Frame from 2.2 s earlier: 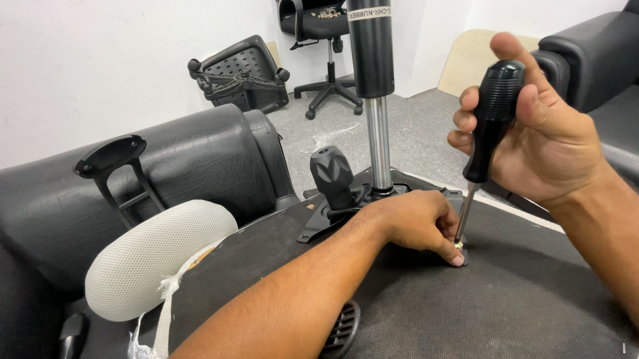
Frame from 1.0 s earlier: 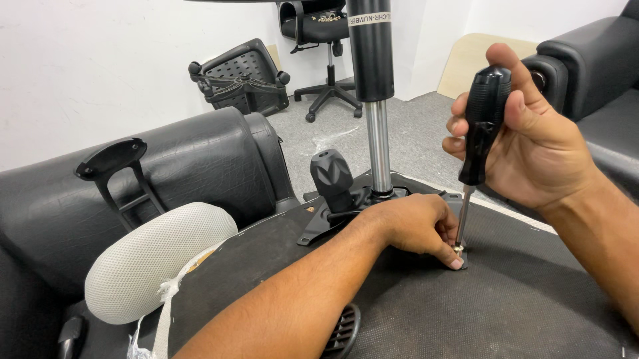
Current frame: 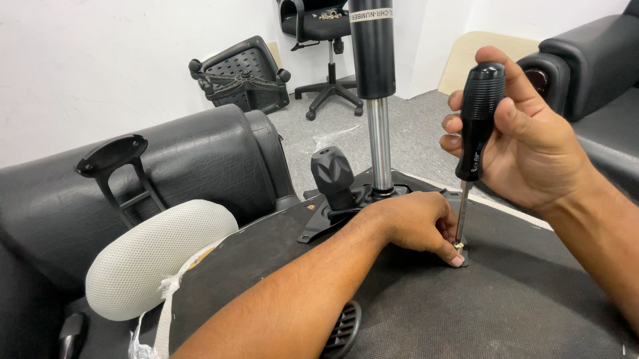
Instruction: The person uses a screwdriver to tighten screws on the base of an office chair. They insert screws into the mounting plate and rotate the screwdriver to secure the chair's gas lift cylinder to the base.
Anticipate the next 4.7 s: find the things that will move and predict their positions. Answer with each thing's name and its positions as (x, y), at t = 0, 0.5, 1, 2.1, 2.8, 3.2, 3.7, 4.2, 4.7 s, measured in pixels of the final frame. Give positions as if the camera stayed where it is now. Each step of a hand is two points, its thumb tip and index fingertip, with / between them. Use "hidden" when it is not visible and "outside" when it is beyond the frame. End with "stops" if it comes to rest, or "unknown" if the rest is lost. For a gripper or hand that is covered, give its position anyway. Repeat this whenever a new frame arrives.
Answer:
left hand: (457, 267)/(443, 249) (457, 268)/(444, 250) (459, 268)/(443, 251) (460, 268)/(444, 251) (460, 267)/(445, 246) (460, 267)/(455, 247) stops
right hand: (507, 105)/(482, 59) (515, 91)/(488, 70) (512, 99)/(483, 58) (519, 101)/(488, 61) (501, 105)/(479, 64) (508, 90)/(472, 59) (510, 92)/(481, 55) (490, 96)/(475, 60) (494, 83)/(477, 63)

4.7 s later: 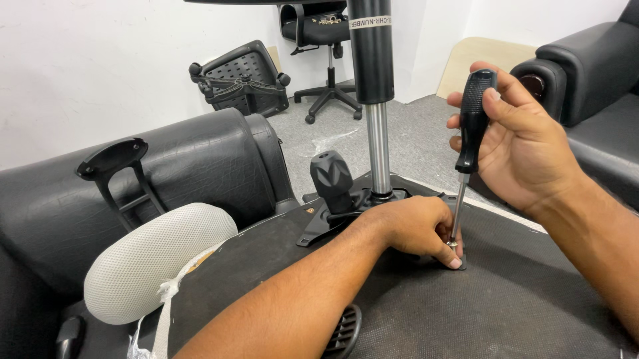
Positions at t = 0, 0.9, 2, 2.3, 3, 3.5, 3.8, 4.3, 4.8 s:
black-handled screwdriver: (468, 156) (463, 154) (466, 156) (464, 157) (458, 156) (455, 156) (454, 155) (495, 145) (491, 154)
left hand: (455, 268)/(454, 255) (456, 267)/(450, 254) (455, 271)/(437, 248) (454, 271)/(437, 248) (455, 270)/(438, 248) (451, 268)/(453, 250) (450, 268)/(453, 253) (456, 266)/(450, 256) (453, 266)/(443, 251)
right hand: (491, 90)/(474, 69) (480, 95)/(470, 63) (477, 104)/(484, 68) (475, 105)/(475, 67) (457, 122)/(463, 61) (471, 108)/(464, 78) (472, 106)/(459, 76) (511, 85)/(497, 67) (499, 92)/(483, 79)

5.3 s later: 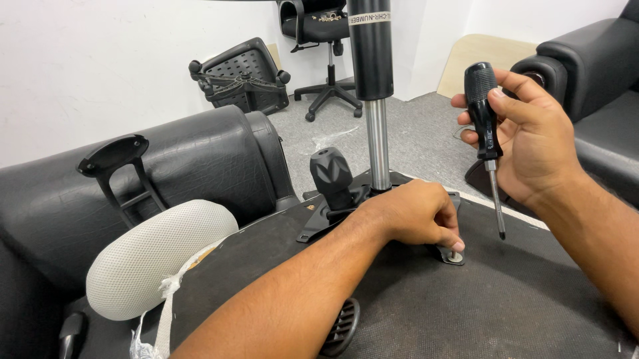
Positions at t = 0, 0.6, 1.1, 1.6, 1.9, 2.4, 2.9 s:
left hand: (458, 251)/(447, 240) (451, 250)/(462, 236) (453, 252)/(451, 240) (474, 244)/(447, 241) (458, 256)/(460, 239) (472, 245)/(440, 245) (457, 262)/(457, 248)

